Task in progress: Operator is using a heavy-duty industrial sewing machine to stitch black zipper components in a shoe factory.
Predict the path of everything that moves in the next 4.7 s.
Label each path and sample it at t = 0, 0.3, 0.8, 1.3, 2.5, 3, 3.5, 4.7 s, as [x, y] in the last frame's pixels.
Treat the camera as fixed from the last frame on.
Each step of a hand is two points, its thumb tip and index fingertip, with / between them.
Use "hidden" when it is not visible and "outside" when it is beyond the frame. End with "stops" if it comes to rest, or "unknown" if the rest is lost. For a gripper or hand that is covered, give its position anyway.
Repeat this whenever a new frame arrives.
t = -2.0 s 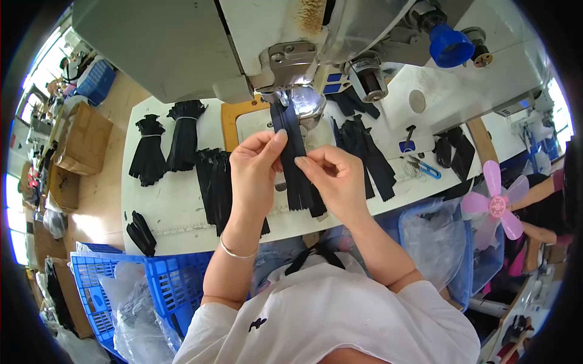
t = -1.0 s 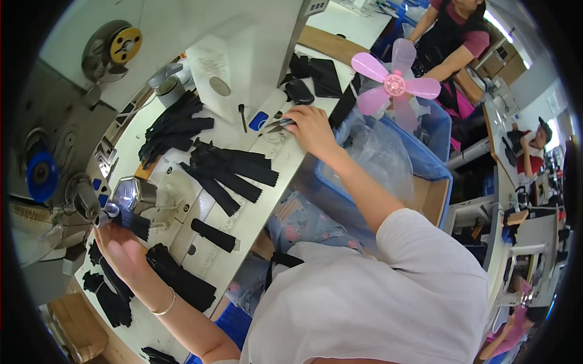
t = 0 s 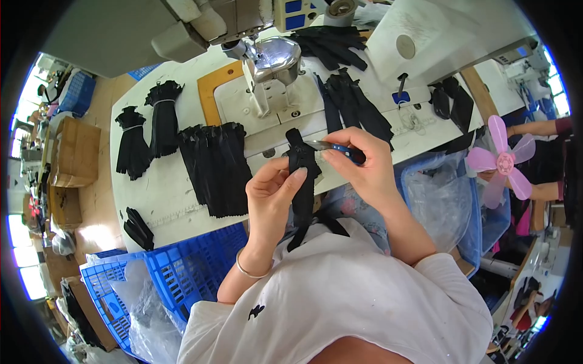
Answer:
black zipper: [302, 177] [284, 195] [238, 199] hidden [233, 182] [250, 179] [247, 177] [294, 170]
blue thread snips: [335, 148] [362, 135] [427, 121] stops
left hand: [300, 173]/[298, 159] [267, 169]/[296, 140] [225, 173]/[222, 163] [219, 151]/[187, 142] [200, 176]/[207, 163] [223, 165]/[228, 138] [219, 170]/[234, 132] [265, 161]/[287, 140]
right hand: [329, 156]/[331, 137] [360, 141]/[359, 129] [424, 124]/[430, 114] [367, 131]/[369, 121] [256, 194]/[257, 185] [282, 204]/[272, 195] [283, 204]/[273, 198] [319, 182]/[321, 174]

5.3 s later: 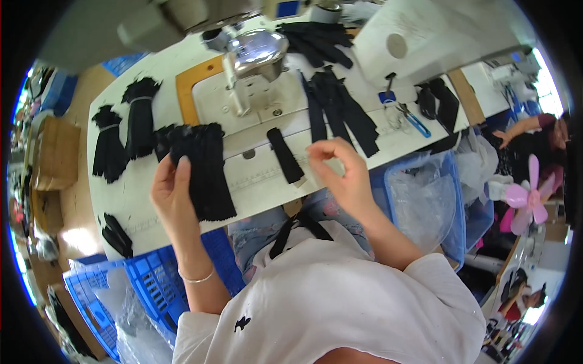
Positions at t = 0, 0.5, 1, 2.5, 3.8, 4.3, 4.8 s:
black zipper: hidden hidden hidden [334, 129] [325, 179] [311, 175] [317, 170]
short black fabric strip: [285, 155] [285, 155] [285, 155] [285, 155] [285, 155] [280, 153] [303, 150]
left hand: [185, 160]/[184, 150] [182, 156]/[156, 145] unknown
right hand: [316, 163]/[315, 150] [370, 120]/[373, 113] [348, 103]/[356, 84] [353, 140]/[347, 122] [325, 175]/[328, 170] [307, 172]/[309, 165] [313, 160]/[313, 150]

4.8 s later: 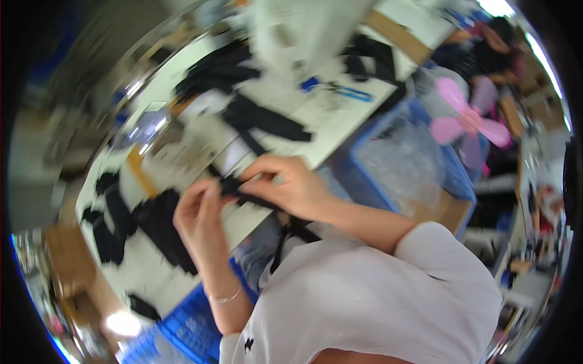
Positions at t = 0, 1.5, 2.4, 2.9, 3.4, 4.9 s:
black zipper: [255, 197] [217, 192] [185, 184] [183, 177] [183, 181] [125, 219]
left hand: [208, 188]/[213, 180] [172, 177]/[169, 167] [134, 149]/[133, 144] [163, 167]/[168, 174] [162, 171]/[164, 170] [139, 218]/[141, 221]
right hand: [247, 190]/[245, 180] [203, 180]/[211, 179] [158, 154]/[169, 154] [189, 177]/[195, 172] [188, 185]/[199, 183] [246, 120]/[248, 107]

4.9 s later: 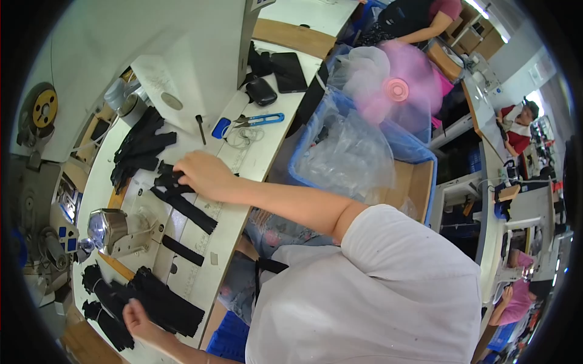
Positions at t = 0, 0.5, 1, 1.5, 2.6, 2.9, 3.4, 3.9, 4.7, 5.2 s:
black zipper: hidden [191, 177] [236, 131] [263, 106] [225, 251] [227, 239] [213, 248] [206, 260] [160, 264] [149, 261]
black zipper: hidden hidden hidden [199, 168] [160, 182] stops
short black fabric strip: [183, 250] [183, 250] [183, 250] [183, 250] [183, 250] [183, 250] [199, 255] hidden hidden hidden
left hand: [129, 296]/[132, 298] [197, 202]/[189, 185] [185, 168]/[171, 152] [186, 157]/[182, 155] [196, 253]/[192, 253] [177, 242]/[170, 245] [188, 249]/[191, 243] [179, 256]/[169, 250] [114, 252]/[115, 244] [99, 243]/[100, 240]
right hand: [182, 181]/[180, 169] [190, 164]/[187, 164] [237, 121]/[236, 131] [254, 87]/[249, 106] [232, 244]/[235, 242] [210, 230]/[216, 227] [198, 238]/[197, 233] [191, 250]/[192, 245] [139, 252]/[144, 249] [117, 242]/[125, 242]

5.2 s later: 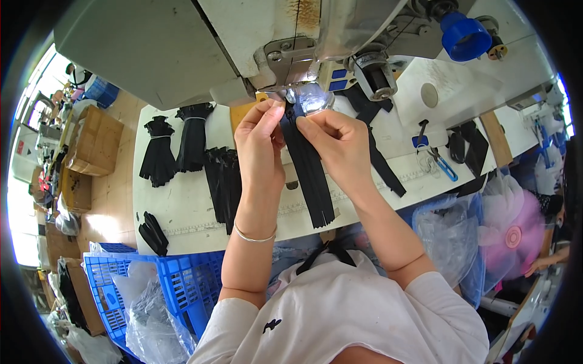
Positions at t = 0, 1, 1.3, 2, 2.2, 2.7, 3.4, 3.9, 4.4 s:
black zipper: [308, 166] [303, 161] [297, 143] [288, 116] [253, 119] [265, 197] hidden hidden hidden
large bunch of black zippers: [225, 187] [225, 187] [225, 187] [225, 187] [225, 187] [244, 193] [249, 201] [286, 217] [331, 268]
left hand: [278, 104]/[278, 103] [293, 142]/[293, 146] [283, 112]/[282, 117] [268, 87]/[271, 86] [248, 106]/[251, 114] [210, 173]/[207, 171] [264, 193]/[248, 175] [299, 219]/[291, 197] [336, 275]/[343, 243]
right hand: [301, 123]/[304, 131] [312, 165]/[309, 168] [305, 133]/[303, 138] [338, 184]/[331, 189] [339, 180]/[331, 181] [272, 182]/[270, 183] [268, 183]/[262, 178] [298, 193]/[299, 178] [330, 250]/[327, 229]

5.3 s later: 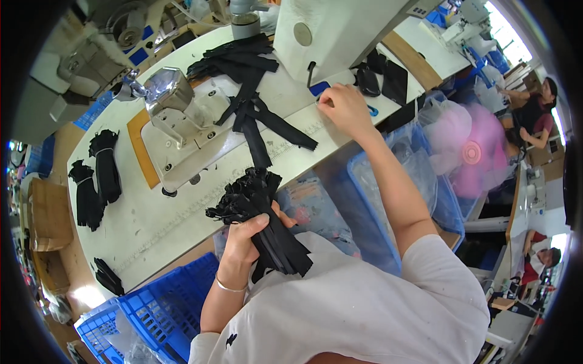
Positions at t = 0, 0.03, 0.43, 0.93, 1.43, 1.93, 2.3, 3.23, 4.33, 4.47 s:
large bunch of black zippers: [262, 221] [260, 222] [257, 218] [249, 209] [250, 210] [258, 211] [242, 220] [200, 223] [207, 217] [208, 210]
white string: [322, 107] [321, 103] [339, 71] [322, 90] [316, 112] [283, 152] [270, 159] [232, 181] [225, 198] [241, 175]
left hand: [261, 220]/[271, 211] [260, 220]/[270, 211] [265, 214]/[271, 195] [261, 209]/[258, 187] [262, 210]/[261, 190] [277, 220]/[271, 188] [255, 244]/[252, 220] [189, 206]/[203, 195] [209, 212]/[215, 190] [213, 212]/[221, 194]
right hand: [323, 102]/[328, 98] [323, 100]/[326, 97] [351, 55]/[347, 56] [319, 65]/[317, 66] [315, 83]/[315, 86] [290, 145]/[293, 142] [299, 142]/[295, 156] [293, 139]/[295, 156] [257, 169]/[249, 162] [278, 135]/[273, 132]

